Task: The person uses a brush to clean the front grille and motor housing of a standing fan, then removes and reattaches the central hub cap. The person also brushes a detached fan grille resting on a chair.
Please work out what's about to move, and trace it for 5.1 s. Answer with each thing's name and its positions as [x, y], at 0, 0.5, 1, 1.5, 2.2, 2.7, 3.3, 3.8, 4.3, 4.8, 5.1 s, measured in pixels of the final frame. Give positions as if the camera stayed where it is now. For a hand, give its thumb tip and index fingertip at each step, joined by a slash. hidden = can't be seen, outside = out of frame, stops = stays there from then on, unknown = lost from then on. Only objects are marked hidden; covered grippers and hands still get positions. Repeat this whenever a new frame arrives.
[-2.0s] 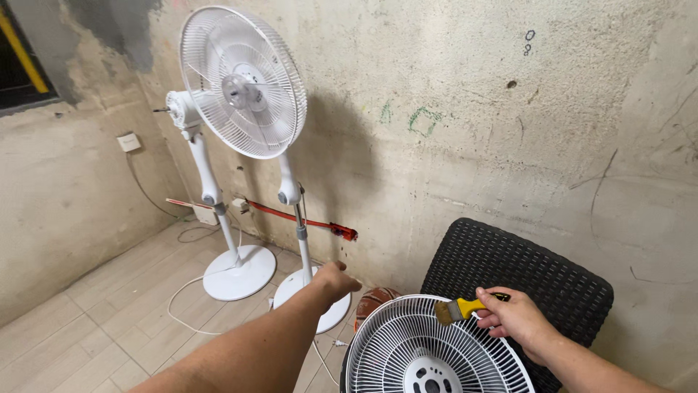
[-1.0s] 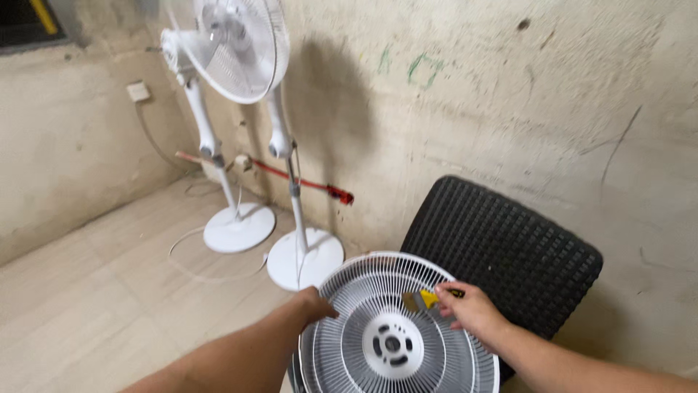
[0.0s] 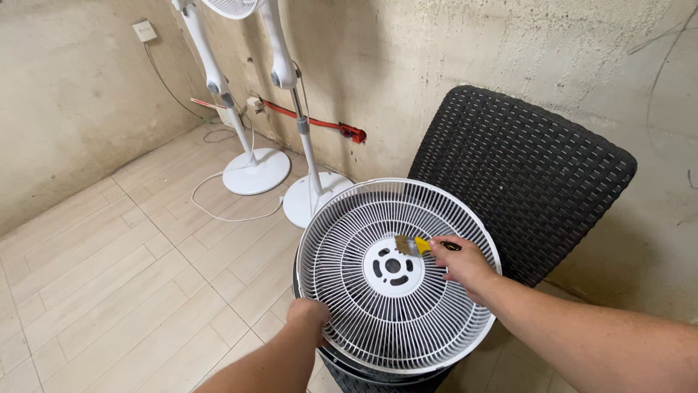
white round fan grille: [395, 270] [393, 266] [362, 224] [361, 207] [357, 203] [359, 216] [319, 189] [321, 186] [322, 186] [323, 185] [322, 180]
yellow-handled paintbrush: [421, 246] [424, 242] [441, 230] [426, 224] [409, 223] [410, 230] [374, 193] stops
left hand: [318, 311]/[309, 308] [314, 309]/[317, 305] [300, 276]/[301, 277] [304, 260]/[305, 265] [312, 260]/[311, 262] [315, 282]/[317, 273] [288, 254]/[291, 250] [288, 246]/[289, 241] [289, 247]/[290, 242] [291, 243]/[295, 241] [288, 239]/[290, 234]
right hand: [431, 244]/[431, 245] [435, 238]/[434, 242] [454, 212]/[459, 224] [448, 220]/[437, 227] [432, 216]/[423, 227] [427, 228]/[449, 226] [433, 299]/[427, 297] [404, 340]/[406, 304] [413, 336]/[418, 306] [418, 332]/[412, 305] [404, 254]/[406, 232]

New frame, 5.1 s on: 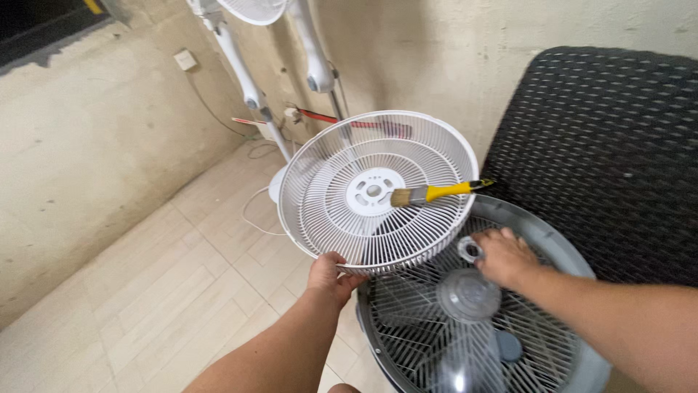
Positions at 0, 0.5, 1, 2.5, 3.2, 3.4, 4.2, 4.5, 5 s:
white round fan grille: [375, 191] [372, 188] [386, 196] [383, 211] [406, 218] [396, 214] [403, 221] stops
yellow-handled paintbrush: [435, 193] [431, 192] [454, 199] [455, 212] [476, 236] [468, 227] [475, 240] stops
white plastic ring nut: [470, 250] [465, 241] [534, 249] [476, 286] [448, 270] [440, 260] [445, 275] stops
blue-gray hub cap: [506, 346] [506, 346] [506, 346] [506, 346] [506, 346] [506, 346] [506, 346] outside [580, 341]
left hand: [342, 259]/[343, 253] [337, 254]/[337, 243] [351, 270]/[345, 260] [355, 290]/[342, 281] [358, 294]/[347, 275] [355, 289]/[343, 274] [355, 297]/[344, 275] stops
right hand: [478, 266]/[475, 239] [469, 258]/[469, 235] [520, 263]/[526, 233] [455, 296]/[466, 258] [489, 248]/[495, 244] [527, 322]/[529, 318] [550, 381]/[535, 357] outside/[535, 377] [531, 339]/[524, 307]

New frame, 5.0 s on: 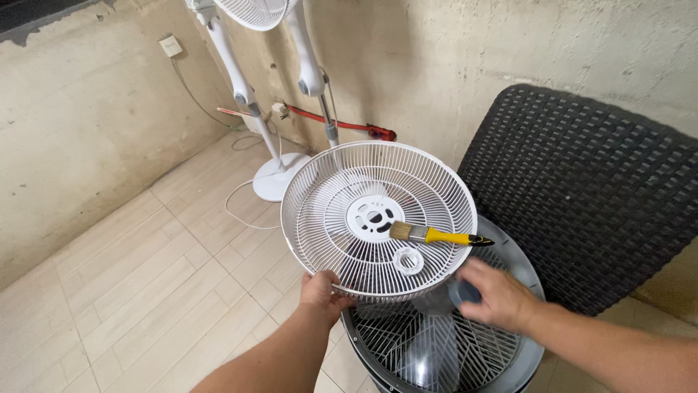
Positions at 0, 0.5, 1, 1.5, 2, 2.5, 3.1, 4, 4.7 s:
white round fan grille: [376, 219] [384, 216] [388, 223] [394, 241] [397, 250] [401, 253] [408, 259] [420, 270] [435, 252]
yellow-handled paintbrush: [434, 235] [435, 237] [437, 237] [440, 264] [453, 272] [466, 272] [450, 285] [459, 314] [517, 273]
white plastic ring nut: [408, 261] [410, 262] [416, 270] [414, 287] [415, 287] [439, 290] [408, 288] [418, 352] [425, 349]
blue-gray hub cap: [467, 291] [418, 260] hidden hidden hidden hidden hidden hidden [469, 215]
left hand: [336, 280]/[325, 265] [341, 278]/[331, 263] [346, 286]/[337, 267] [345, 299]/[336, 278] [349, 309]/[336, 285] [353, 314]/[359, 308] [354, 315]/[365, 311] [348, 318]/[358, 321] [348, 255]/[347, 260]
right hand: [467, 309]/[465, 286] [431, 269]/[430, 248] [421, 271]/[423, 265] [427, 308]/[405, 276] [421, 313]/[403, 271] [439, 316]/[437, 279] [408, 302]/[416, 271] [456, 350]/[449, 325] [435, 258]/[433, 232]

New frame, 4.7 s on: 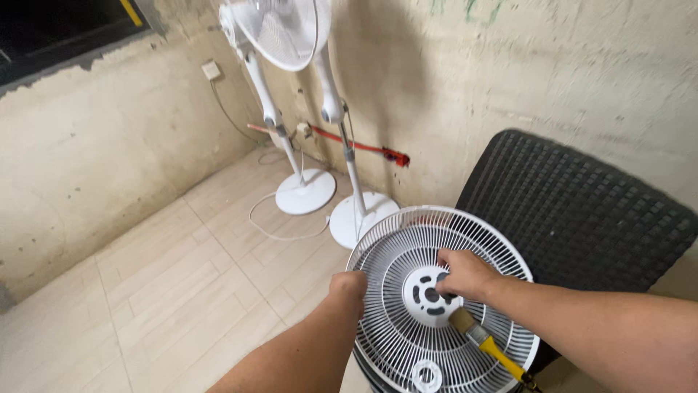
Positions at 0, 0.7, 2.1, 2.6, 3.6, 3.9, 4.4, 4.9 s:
blue-gray hub cap: [445, 279] [425, 182] [249, 79] [266, 52] [250, 1] [249, 4] [253, 2] [255, 3]
left hand: [360, 278]/[359, 282] [372, 195]/[368, 200] [207, 121]/[210, 120] [224, 92]/[228, 92] [259, 28]/[267, 29] [273, 15]/[282, 21] [276, 13]/[284, 17] [260, 9]/[262, 14]
right hand: [441, 289]/[441, 264] [421, 194]/[427, 170] [236, 86]/[257, 74] [256, 55]/[273, 48] [244, 10]/outside [248, 16]/outside [255, 15]/outside [256, 17]/outside

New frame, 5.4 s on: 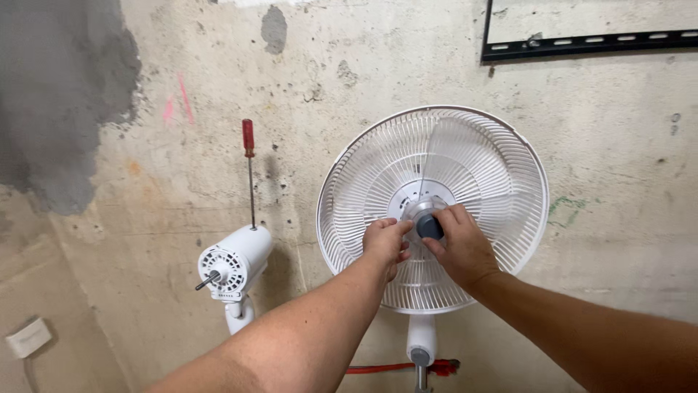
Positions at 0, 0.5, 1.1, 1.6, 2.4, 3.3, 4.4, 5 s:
left hand: [410, 224]/[398, 222] [400, 223]/[397, 222] [401, 224]/[399, 228] [404, 224]/[402, 228] [413, 217]/[405, 217] [409, 234]/[399, 210] [418, 230]/[394, 217] [414, 209]/[395, 215]
right hand: [425, 244]/[434, 218] [422, 235]/[439, 217] [439, 214]/[438, 228] [449, 216]/[445, 227] [443, 211]/[440, 222] [438, 226]/[413, 234] [435, 219]/[421, 234] [441, 221]/[422, 238]

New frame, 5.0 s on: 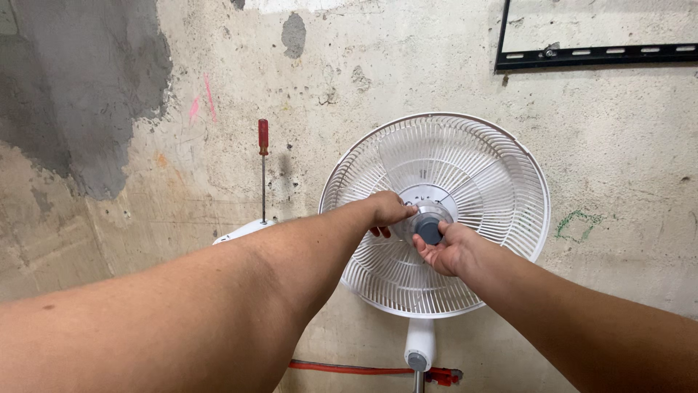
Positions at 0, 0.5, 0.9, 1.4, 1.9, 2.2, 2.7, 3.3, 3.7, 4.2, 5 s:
right hand: [444, 223]/[424, 240] [425, 224]/[444, 232] [420, 249]/[422, 229] [433, 244]/[437, 225] [439, 254]/[441, 224] [428, 264]/[416, 242] [423, 264]/[410, 246] [425, 247]/[426, 229] [432, 246]/[438, 229] [438, 222]/[431, 242] [425, 228]/[444, 237]

